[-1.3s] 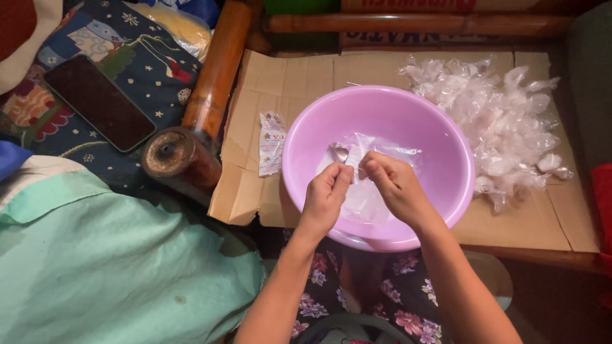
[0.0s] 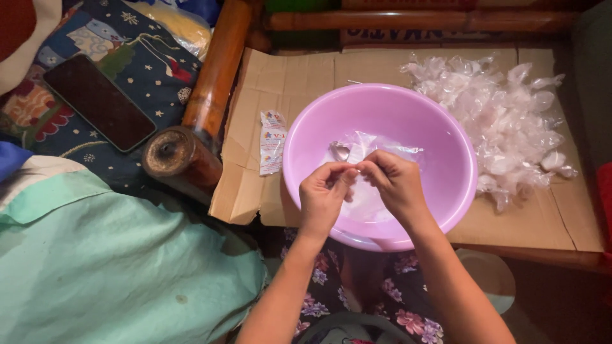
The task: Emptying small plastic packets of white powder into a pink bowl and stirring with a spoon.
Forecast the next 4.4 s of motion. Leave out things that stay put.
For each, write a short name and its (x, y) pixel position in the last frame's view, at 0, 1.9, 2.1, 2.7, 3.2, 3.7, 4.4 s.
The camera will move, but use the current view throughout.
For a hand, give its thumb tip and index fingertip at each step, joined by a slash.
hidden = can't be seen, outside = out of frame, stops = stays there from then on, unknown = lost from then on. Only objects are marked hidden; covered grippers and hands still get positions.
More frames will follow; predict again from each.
small clear plastic bag: (361, 182) (352, 150) (357, 155) (363, 185) (358, 192) (361, 195) (364, 195)
left hand: (355, 170)/(354, 167) (347, 153)/(340, 149) (343, 152)/(348, 152) (356, 184)/(346, 156) (350, 177)/(357, 176) (355, 184)/(356, 189) (357, 188)/(359, 184)

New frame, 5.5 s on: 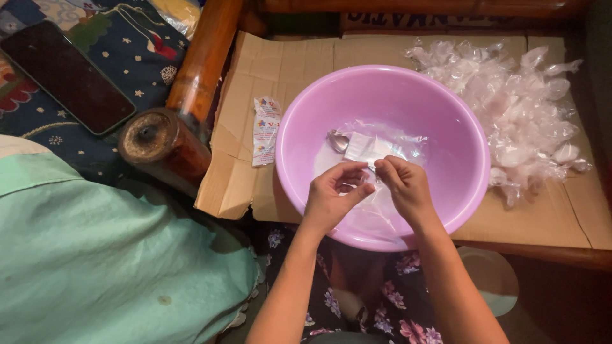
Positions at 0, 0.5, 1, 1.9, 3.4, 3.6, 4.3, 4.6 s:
small clear plastic bag: (372, 179) (364, 173) (366, 170) (367, 157) (357, 184) (359, 184) (362, 181) (359, 175)
left hand: (375, 187)/(366, 165) (350, 161)/(346, 147) (352, 153)/(348, 153) (347, 151)/(341, 141) (343, 170)/(347, 171) (359, 179)/(354, 165) (357, 167)/(350, 170) (355, 165)/(353, 153)
right hand: (377, 161)/(379, 181) (370, 166)/(372, 148) (375, 150)/(380, 146) (384, 132)/(386, 127) (366, 165)/(366, 165) (363, 169)/(364, 168) (371, 166)/(376, 153) (354, 171)/(362, 164)

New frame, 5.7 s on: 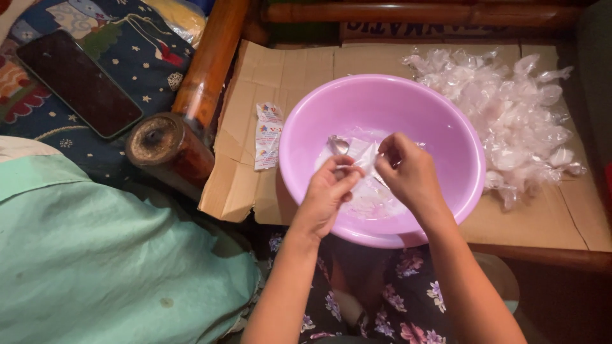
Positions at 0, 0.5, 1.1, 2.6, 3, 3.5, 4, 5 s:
metal spoon: (363, 168) (363, 168) (363, 168) (373, 188) (427, 177) (439, 154) (418, 156) (407, 187)
small clear plastic bag: (367, 162) (351, 136) (327, 119) (276, 117) (354, 165) (369, 166) (371, 159) (341, 159)
left hand: (360, 174)/(352, 161) (345, 132)/(345, 126) (311, 122)/(319, 112) (273, 126)/(248, 124) (351, 146)/(349, 139) (359, 154)/(362, 143) (365, 150)/(368, 136) (329, 148)/(330, 136)
right hand: (381, 161)/(383, 153) (361, 142)/(369, 136) (347, 139)/(346, 135) (393, 179)/(393, 182) (471, 168)/(457, 163) (451, 139)/(441, 142) (382, 133)/(388, 136) (424, 162)/(421, 169)

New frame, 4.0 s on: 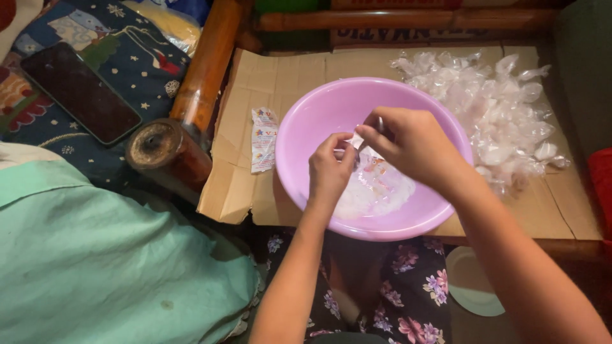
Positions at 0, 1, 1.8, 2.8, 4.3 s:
metal spoon: (365, 142) (388, 185) (364, 156) (375, 139) (358, 186)
small clear plastic bag: (356, 158) (326, 159) (347, 162) (304, 126) (298, 137)
left hand: (350, 149)/(352, 136) (315, 148)/(316, 137) (341, 148)/(344, 141) (289, 117)/(290, 110) (280, 124)/(280, 115)
right hand: (362, 132)/(368, 134) (407, 159)/(406, 166) (377, 161)/(377, 159) (400, 136)/(395, 130) (390, 169)/(385, 168)

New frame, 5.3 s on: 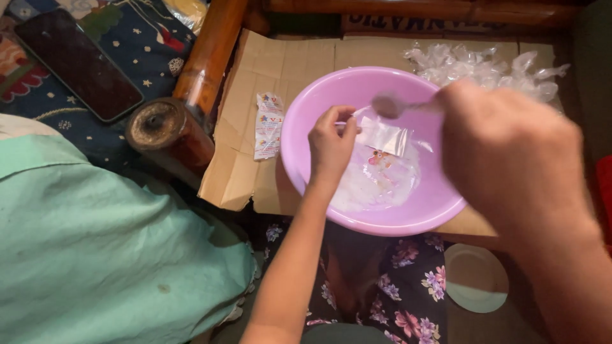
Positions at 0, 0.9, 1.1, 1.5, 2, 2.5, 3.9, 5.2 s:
metal spoon: (413, 106) (364, 136) (361, 146) stops
small clear plastic bag: (363, 134) (366, 135) (335, 161) (356, 147) (341, 157) (355, 158) (481, 105) hidden
left hand: (351, 119)/(355, 114) (341, 154)/(326, 119) (349, 165)/(343, 137) (337, 144)/(347, 133) (338, 143)/(327, 134) (351, 161)/(346, 139) (352, 206)/(352, 182) (366, 126)/(337, 105)
right hand: (468, 109)/(463, 117) (362, 140)/(365, 132) (345, 165)/(340, 148) (368, 174)/(364, 172) (342, 175)/(354, 153) (361, 152)/(362, 149) (508, 79)/(512, 77) (363, 135)/(357, 143)

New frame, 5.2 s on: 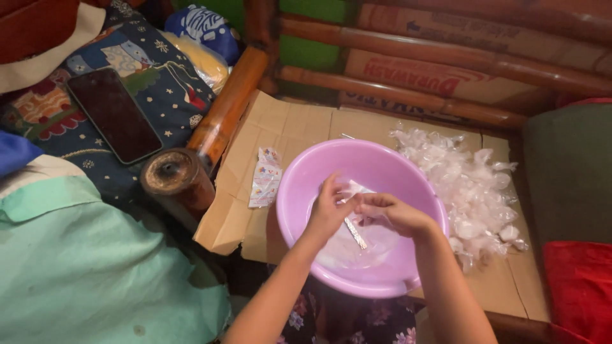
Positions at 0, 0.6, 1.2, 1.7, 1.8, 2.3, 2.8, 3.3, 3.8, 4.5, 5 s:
metal spoon: (348, 224) (348, 224) (348, 224) (348, 224) (348, 224) (348, 224) (348, 224) (348, 224) (348, 224) (348, 224) (353, 212)
small clear plastic bag: (356, 204) (335, 217) (334, 195) (362, 214) (373, 221) (363, 222) (364, 223) (362, 224) (361, 221) (357, 185) (333, 203)
left hand: (359, 196)/(336, 173) (320, 182)/(318, 183) (280, 174)/(293, 177) (358, 199)/(346, 190) (372, 207)/(370, 201) (359, 196)/(354, 186) (356, 197)/(355, 206) (358, 198)/(356, 201) (356, 193)/(361, 209) (339, 177)/(343, 173) (319, 200)/(321, 185)
right hand: (356, 203)/(350, 208) (348, 220)/(347, 211) (380, 188)/(379, 191) (375, 190)/(371, 202) (387, 184)/(368, 201) (364, 196)/(362, 203) (367, 194)/(366, 204) (358, 200)/(360, 200) (368, 189)/(367, 202) (369, 193)/(362, 185) (357, 231)/(361, 228)

